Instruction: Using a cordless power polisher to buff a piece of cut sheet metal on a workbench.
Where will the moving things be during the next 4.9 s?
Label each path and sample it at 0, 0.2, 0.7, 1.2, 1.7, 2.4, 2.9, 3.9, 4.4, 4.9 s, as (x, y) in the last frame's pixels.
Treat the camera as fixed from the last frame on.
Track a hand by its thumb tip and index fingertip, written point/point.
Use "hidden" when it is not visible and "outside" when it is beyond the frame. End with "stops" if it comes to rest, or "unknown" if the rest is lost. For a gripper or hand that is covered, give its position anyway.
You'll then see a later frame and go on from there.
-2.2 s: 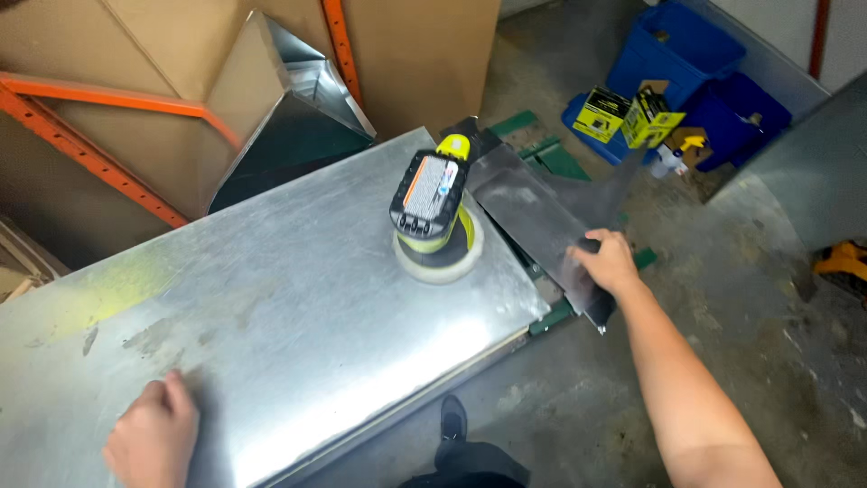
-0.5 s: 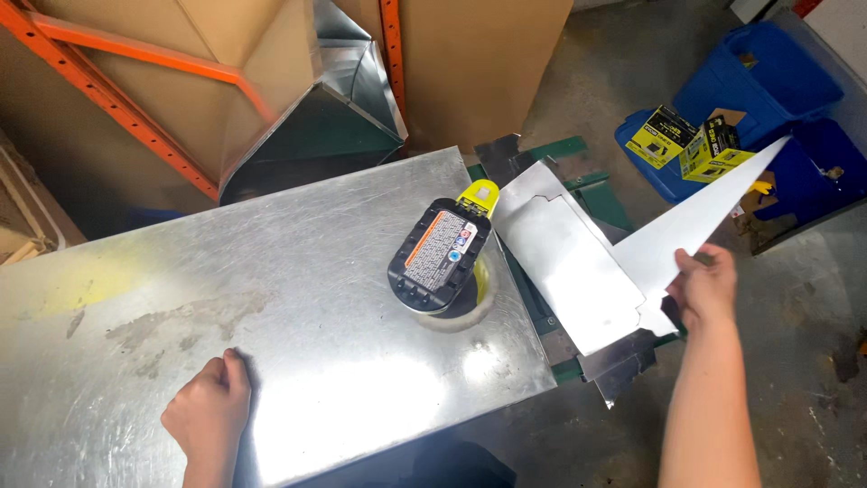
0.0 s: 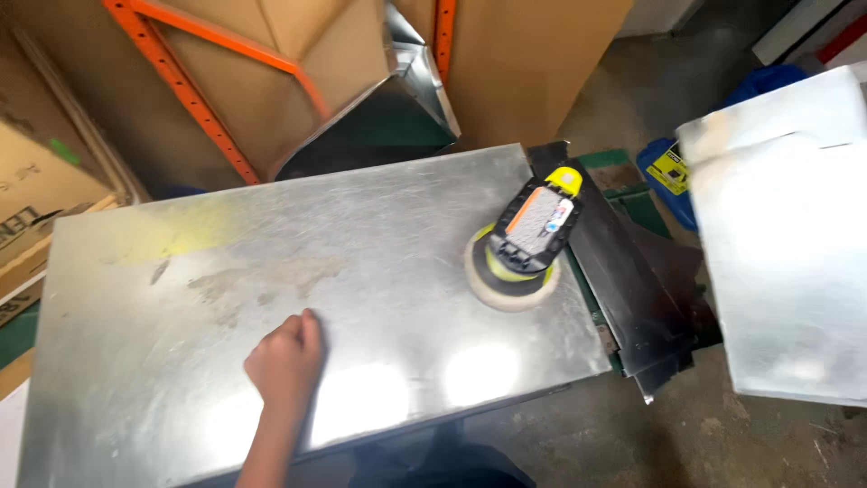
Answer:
L-shaped cut sheet metal piece: (566, 288) (524, 293) (382, 311) (333, 322) (343, 322) (344, 328) (344, 335) stops
lime-green Ryobi cordless polisher: (523, 244) (523, 244) (523, 244) (523, 244) (523, 244) (523, 244) (523, 244) (529, 250) (475, 258) (378, 326)
left hand: (303, 314)/(304, 344) (283, 314)/(288, 342) (250, 345)/(268, 314) (228, 397)/(237, 368) (241, 396)/(258, 392) (237, 382)/(246, 390) (240, 365)/(232, 328) (240, 365)/(232, 329) (238, 366)/(230, 330) (225, 377)/(221, 341)

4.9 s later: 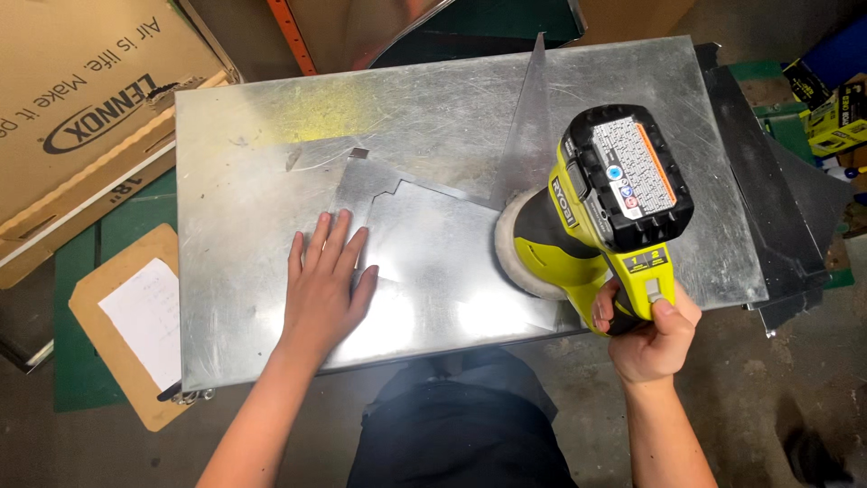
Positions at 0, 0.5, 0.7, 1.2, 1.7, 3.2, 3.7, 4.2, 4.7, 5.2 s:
lime-green Ryobi cordless polisher: (589, 217) (582, 231) (585, 229) (572, 218) (567, 195) (590, 135) (581, 140) (605, 125) (607, 57) (601, 36)
right hand: (664, 307)/(611, 289) (637, 323)/(596, 304) (634, 322)/(594, 304) (575, 284)/(584, 293) (571, 254)/(579, 261) (585, 185)/(592, 198) (582, 193)/(589, 207) (598, 171)/(602, 187) (600, 97)/(606, 108) (596, 63)/(610, 77)

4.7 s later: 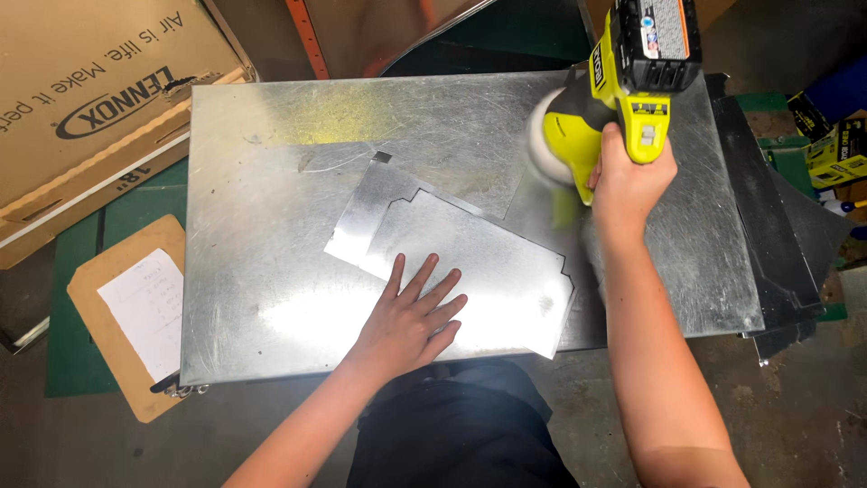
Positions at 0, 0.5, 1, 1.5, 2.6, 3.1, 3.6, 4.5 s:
lime-green Ryobi cordless polisher: (618, 88) (614, 66) (597, 128) (574, 198) (514, 221) (453, 198) (404, 165) (443, 208)
left hand: (463, 322)/(468, 302) (459, 322)/(467, 302) (459, 321)/(469, 300) (447, 312)/(458, 295) (351, 246)/(319, 203) stops
right hand: (609, 126)/(615, 138) (607, 93)/(620, 108) (596, 168)/(600, 183) (582, 252)/(589, 270) (524, 277)/(531, 288) (470, 256)/(480, 263) (432, 220)/(439, 229) (465, 264)/(473, 270)

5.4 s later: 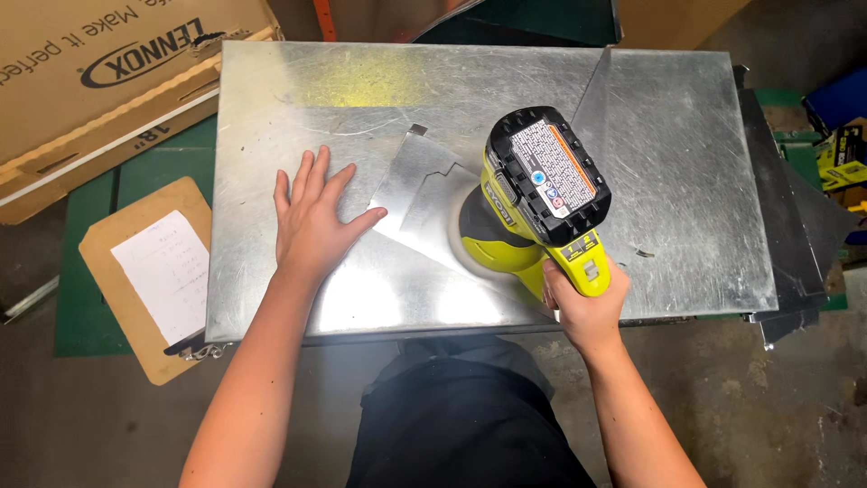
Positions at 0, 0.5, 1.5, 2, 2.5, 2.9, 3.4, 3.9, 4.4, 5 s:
lime-green Ryobi cordless polisher: (531, 201) (566, 217) (661, 229) (614, 209) (506, 196) (475, 179) (449, 173) (436, 173) (482, 166) (554, 181)
left hand: (388, 213)/(354, 170) (390, 211)/(356, 169) (388, 215)/(376, 179) unknown
right hand: (547, 266)/(552, 262) (578, 281)/(586, 279) (665, 288)/(670, 311) (616, 270)/(623, 292) (529, 254)/(540, 266) (500, 239)/(510, 243) (484, 228)/(494, 227) (470, 233)/(481, 230) (496, 229)/(506, 240) (561, 241)/(567, 258)

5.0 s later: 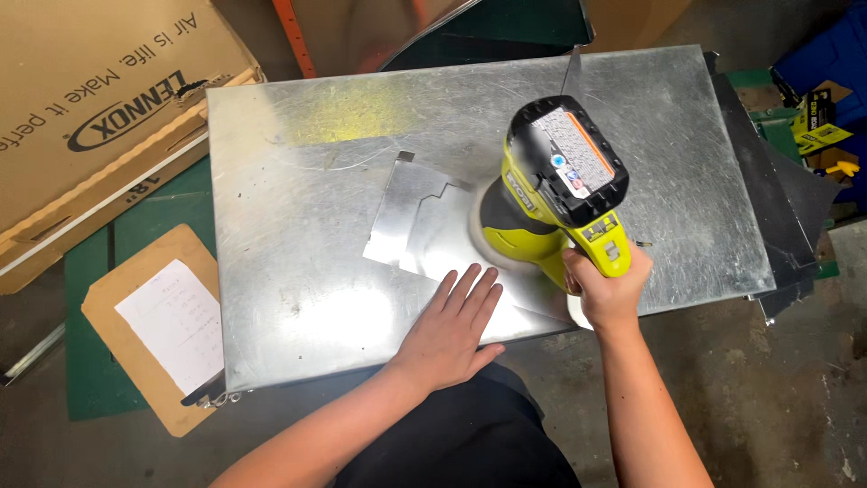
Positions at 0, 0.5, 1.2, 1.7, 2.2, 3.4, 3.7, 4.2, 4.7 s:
lime-green Ryobi cordless polisher: (550, 194) (606, 216) (615, 227) (620, 220) (625, 183) (657, 93) (662, 64) (655, 58) (617, 124)
left hand: (507, 349)/(499, 288) (467, 264)/(463, 226) (490, 266)/(453, 212) (496, 273)/(457, 212) (497, 275)/(459, 213) (487, 267)/(456, 203) stops
right hand: (564, 252)/(572, 268) (615, 276)/(621, 292) (623, 289)/(631, 299) (623, 277)/(629, 289) (625, 236)/(627, 251) (655, 135)/(656, 146) (659, 104)/(660, 113) (653, 97)/(655, 107) (625, 172)/(629, 189)

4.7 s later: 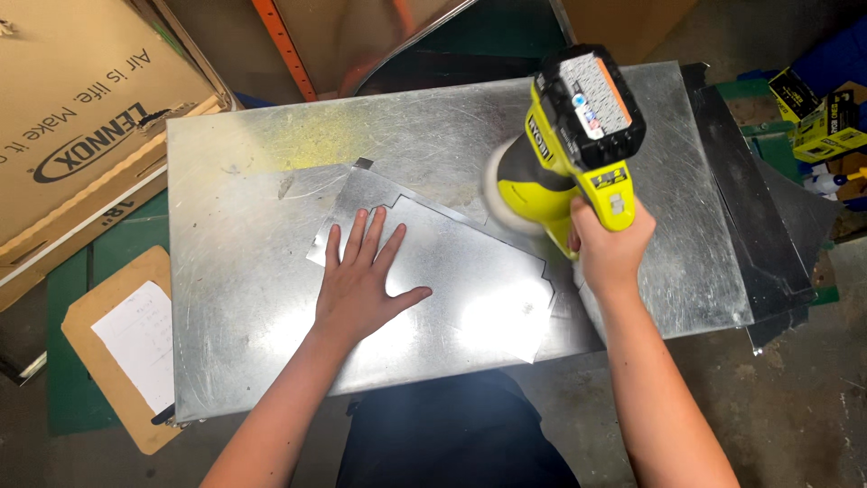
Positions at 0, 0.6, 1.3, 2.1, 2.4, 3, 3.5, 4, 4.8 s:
lime-green Ryobi cordless polisher: (566, 152) (552, 237) (570, 298) (574, 252) (548, 231) (494, 214) (420, 206) (382, 191) (449, 227)
left hand: (434, 291)/(403, 228) (429, 288)/(403, 228) (414, 276)/(402, 226) (417, 277)/(404, 229) (401, 273)/(393, 229) (314, 270)/(319, 250) (319, 275)/(320, 249) (319, 277)/(325, 252) (335, 281)/(335, 254)
right hand: (576, 201)/(579, 220) (567, 298)/(573, 311) (576, 363)/(581, 387) (578, 307)/(580, 336) (557, 286)/(561, 302) (513, 273)/(520, 289) (443, 262)/(451, 274) (406, 249)/(415, 254) (465, 286)/(473, 300)

